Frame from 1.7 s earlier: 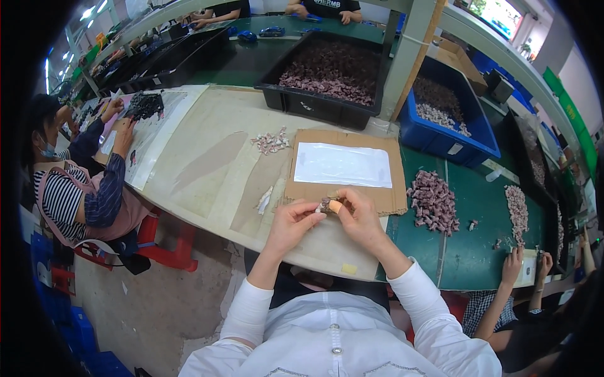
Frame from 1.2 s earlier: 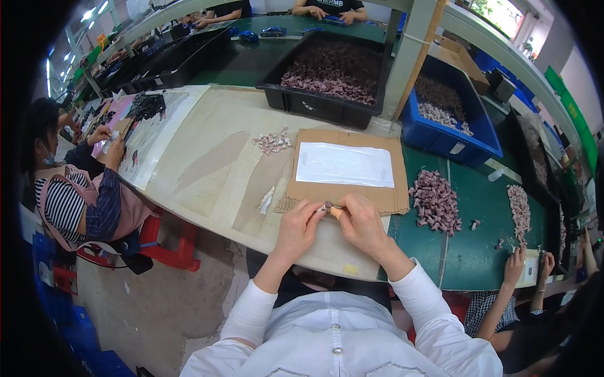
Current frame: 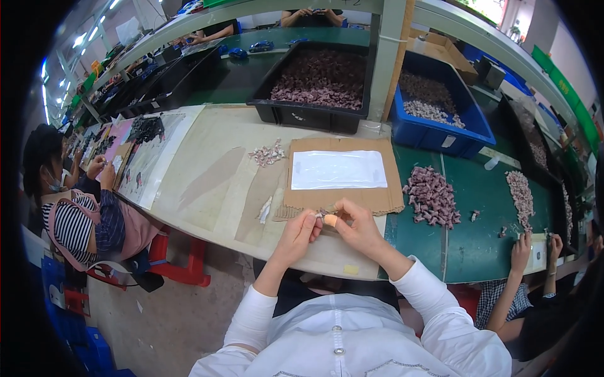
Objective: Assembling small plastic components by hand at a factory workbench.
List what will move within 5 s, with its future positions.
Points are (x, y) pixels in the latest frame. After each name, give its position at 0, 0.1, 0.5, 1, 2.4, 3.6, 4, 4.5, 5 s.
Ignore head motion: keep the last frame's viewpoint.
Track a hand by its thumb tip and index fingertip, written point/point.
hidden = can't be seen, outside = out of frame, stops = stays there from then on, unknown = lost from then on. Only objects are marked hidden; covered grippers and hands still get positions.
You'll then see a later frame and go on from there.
small purple plastic part: hidden hidden hidden hidden hidden (398, 224) (368, 223) (330, 218) (336, 172)
left hand: (311, 214)/(319, 227) (313, 214)/(319, 226) (310, 213)/(313, 226) (311, 216)/(315, 231) (255, 161)/(248, 158) (324, 225)/(323, 218) (323, 229)/(323, 223) (323, 229)/(322, 222) (320, 222)/(321, 217)
right hand: (329, 219)/(333, 214) (328, 219)/(331, 213) (329, 220)/(330, 218) (326, 227)/(331, 229) (449, 225)/(450, 230) (403, 231)/(406, 226) (372, 229)/(375, 224) (335, 222)/(339, 216) (347, 175)/(343, 171)

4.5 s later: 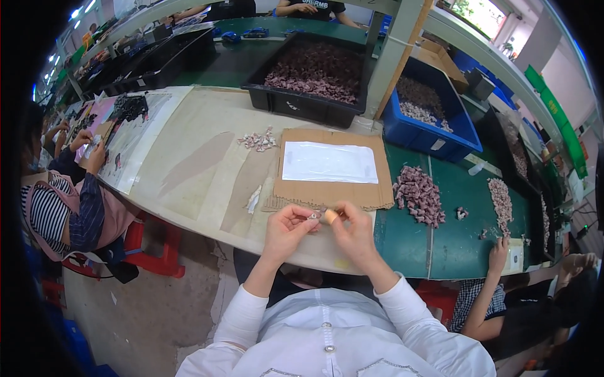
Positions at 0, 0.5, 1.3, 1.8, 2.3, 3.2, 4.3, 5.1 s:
small purple plastic part: (323, 211) (329, 165) (321, 199) (315, 203) (315, 210) (311, 219) (459, 217) hidden
left hand: (315, 222)/(314, 214) (312, 214)/(313, 209) (302, 209)/(309, 206) (304, 209)/(309, 206) (302, 213)/(306, 208) (299, 217)/(304, 220) (309, 221)/(316, 219) (306, 218)/(314, 216)
right hand: (328, 215)/(332, 209) (339, 168)/(336, 165) (328, 204)/(329, 197) (324, 208)/(327, 201) (323, 215)/(332, 212) (323, 227)/(326, 226) (457, 222)/(461, 219) (404, 202)/(410, 203)

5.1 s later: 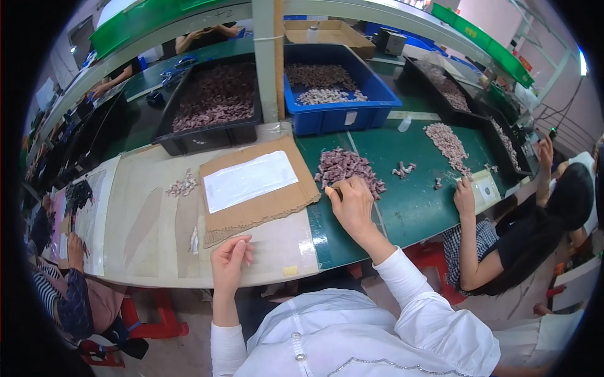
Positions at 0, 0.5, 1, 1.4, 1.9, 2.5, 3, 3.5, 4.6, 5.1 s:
small purple plastic part: hidden (328, 207) (328, 207) (328, 202) (328, 205) (248, 180) (247, 181) (248, 219) (246, 230) (247, 233)
left hand: (242, 242)/(250, 237) (174, 205)/(175, 200) (193, 196)/(191, 186) (181, 198)/(180, 190) (187, 181)/(186, 178) (250, 236)/(248, 232) (248, 235)/(244, 231) (244, 235)/(240, 230) (245, 239)/(241, 233) (244, 240)/(242, 235)
right hand: (332, 189)/(339, 188) (332, 212)/(334, 208) (333, 213)/(334, 207) (333, 209)/(333, 201) (333, 209)/(332, 199) (257, 181)/(251, 176) (254, 182)/(250, 175) (257, 221)/(256, 214) (262, 232)/(259, 226) (263, 234)/(259, 229)

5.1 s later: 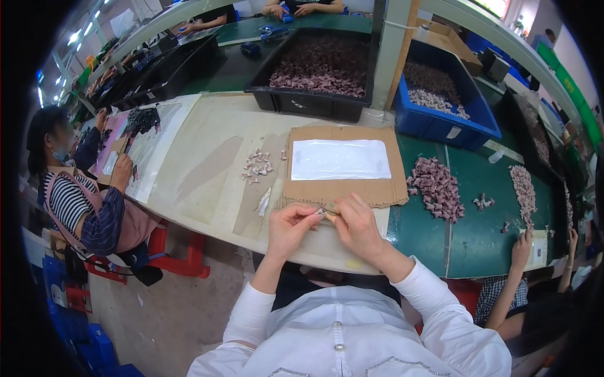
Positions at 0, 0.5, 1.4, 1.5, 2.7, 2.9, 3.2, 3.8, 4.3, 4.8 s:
small purple plastic part: (325, 211) (324, 209) (324, 213) (323, 212) (458, 208) (479, 213) hidden hidden hidden hidden
left hand: (317, 217)/(317, 211) (314, 212)/(319, 214) (316, 211)/(316, 220) (315, 211)/(316, 220) (312, 212)/(312, 227) (315, 213)/(313, 224) (259, 183)/(258, 185) (259, 182)/(260, 171) (257, 181)/(258, 180) (288, 205)/(291, 196)
right hand: (339, 217)/(339, 212) (335, 215)/(339, 209) (333, 219)/(334, 217) (331, 217)/(332, 215) (455, 214)/(455, 213) (482, 216)/(484, 216) (441, 204)/(444, 203) (406, 190)/(409, 181) (404, 206)/(406, 203) (419, 212)/(419, 205)

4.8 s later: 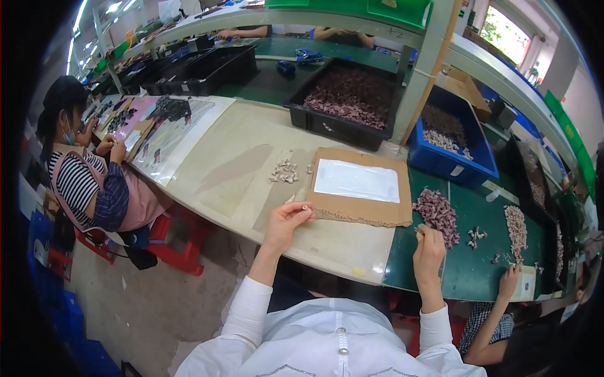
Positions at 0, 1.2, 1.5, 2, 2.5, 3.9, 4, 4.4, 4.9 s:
small pale pink plastic part: (306, 207) (317, 211) (320, 214) (329, 216) (331, 220) (331, 224) (328, 224) (321, 221) (332, 221)
small purple plastic part: (416, 229) (359, 181) (360, 181) (346, 209) (337, 216) (335, 226) (333, 227) (327, 225) (337, 224)
left hand: (307, 212)/(310, 204) (314, 215)/(317, 209) (318, 220)/(318, 214) (330, 224)/(327, 216) (333, 228)/(329, 219) (325, 223)/(333, 223) (322, 225)/(329, 223) (317, 223)/(324, 221) (325, 223)/(331, 221)
right hand: (420, 234)/(421, 228) (367, 184)/(364, 180) (367, 183)/(365, 179) (351, 215)/(350, 207) (347, 219)/(348, 212) (344, 229)/(346, 230) (340, 230)/(343, 229) (335, 228)/(338, 227) (342, 230)/(346, 230)

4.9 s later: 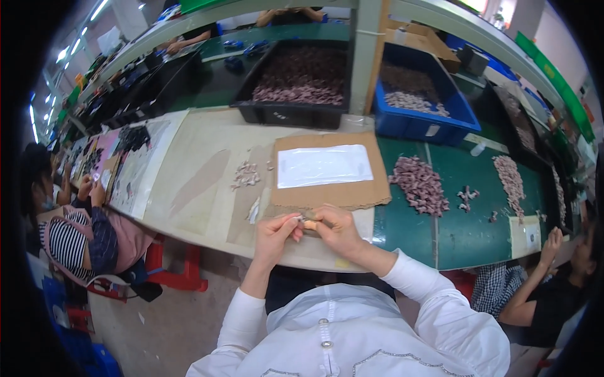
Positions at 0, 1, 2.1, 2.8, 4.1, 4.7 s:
small pale pink plastic part: hidden hidden (232, 195) (307, 220) (310, 217) (302, 214)
small purple plastic part: hidden hidden hidden (385, 201) (314, 167) (313, 203)
left hand: (292, 221)/(298, 217) (273, 212)/(278, 207) (231, 199)/(228, 193) (306, 226)/(307, 218) (309, 225)/(308, 217) (303, 223)/(298, 215)
right hand: (310, 224)/(314, 223) (419, 171)/(420, 166) (390, 197)/(390, 188) (392, 208)/(390, 198) (322, 168)/(320, 164) (318, 206)/(318, 198)

